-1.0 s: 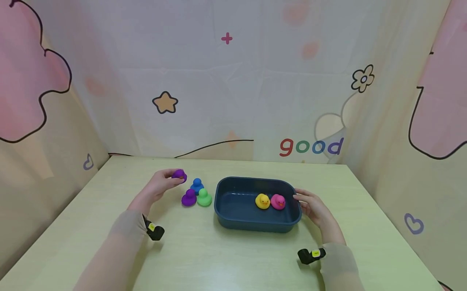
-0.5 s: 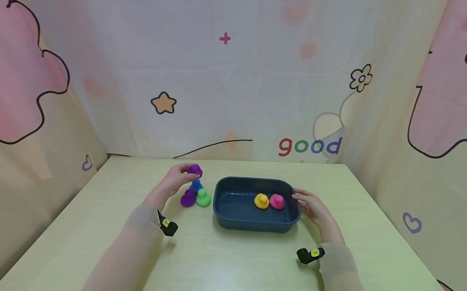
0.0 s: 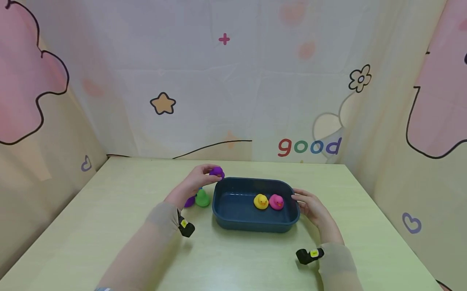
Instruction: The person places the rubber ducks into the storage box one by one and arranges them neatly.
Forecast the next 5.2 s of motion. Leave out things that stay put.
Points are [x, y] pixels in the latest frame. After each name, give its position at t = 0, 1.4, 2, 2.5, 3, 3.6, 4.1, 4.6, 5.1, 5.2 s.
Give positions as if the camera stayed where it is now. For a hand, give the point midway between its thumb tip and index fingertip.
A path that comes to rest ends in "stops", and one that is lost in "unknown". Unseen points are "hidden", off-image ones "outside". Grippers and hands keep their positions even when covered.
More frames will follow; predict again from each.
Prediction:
purple rubber duck: [217, 173] [246, 191] [248, 198] [247, 200] stops
left hand: [223, 171] [252, 191] [252, 196] [251, 198] [249, 198] [243, 184] [223, 175] [203, 175] [197, 180] [197, 181]

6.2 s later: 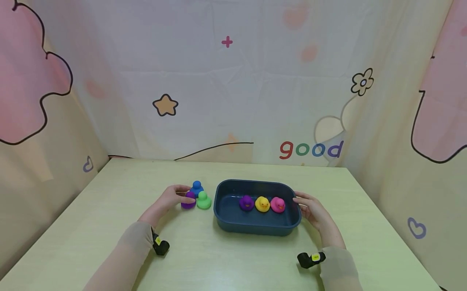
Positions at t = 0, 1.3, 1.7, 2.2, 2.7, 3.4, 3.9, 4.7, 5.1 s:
purple rubber duck: [188, 200] [181, 191] [180, 189] [181, 189] [181, 193] stops
left hand: [198, 191] [191, 184] [190, 182] [190, 182] [189, 185] [190, 189] [190, 188] [189, 179] [193, 183]

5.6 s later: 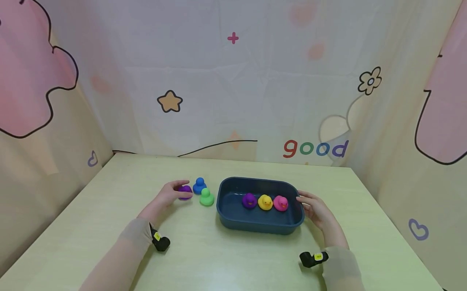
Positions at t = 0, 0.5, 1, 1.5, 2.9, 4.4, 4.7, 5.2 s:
purple rubber duck: [185, 192] [185, 191] [184, 188] [182, 184] [200, 174] [266, 198] [275, 205] [280, 212]
left hand: [196, 185] [196, 187] [195, 183] [193, 179] [208, 170] [272, 196] [279, 202] [284, 209]

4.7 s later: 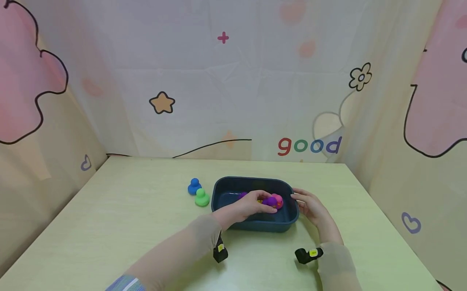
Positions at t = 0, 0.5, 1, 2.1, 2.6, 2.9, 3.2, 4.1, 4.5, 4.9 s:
purple rubber duck: [270, 203] [275, 209] [277, 213] stops
left hand: [274, 200] [280, 207] [279, 210] [275, 210] [253, 183] [235, 170] [221, 165] [204, 170] [204, 174] [203, 178]

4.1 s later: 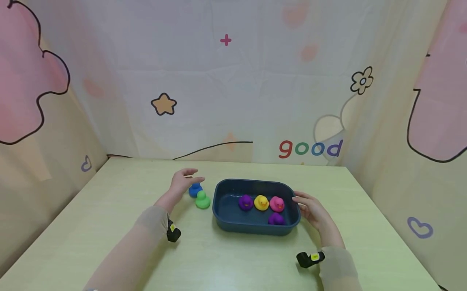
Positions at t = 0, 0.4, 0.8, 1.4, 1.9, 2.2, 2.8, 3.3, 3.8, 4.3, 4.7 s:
blue rubber duck: [195, 190] [195, 190] [195, 189] [195, 188] [193, 184] [192, 180] [189, 184] [189, 189] stops
left hand: [205, 172] [204, 176] [204, 180] [202, 182] [201, 178] [201, 174] [198, 178] [198, 184] [199, 186] [198, 182] [193, 174]

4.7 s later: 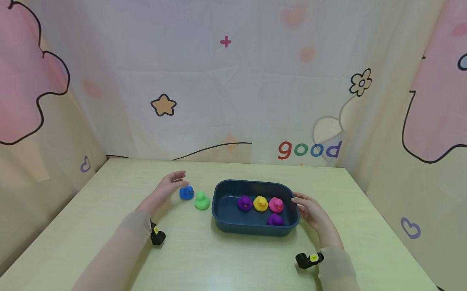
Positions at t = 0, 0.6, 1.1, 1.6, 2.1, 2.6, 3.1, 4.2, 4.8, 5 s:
blue rubber duck: [187, 192] [187, 192] [187, 192] [187, 192] [187, 190] [185, 185] [185, 178] [212, 175] [233, 184] [239, 188]
left hand: [192, 175] [195, 179] [197, 186] [197, 188] [197, 187] [195, 180] [196, 174] [220, 172] [239, 182] [246, 186]

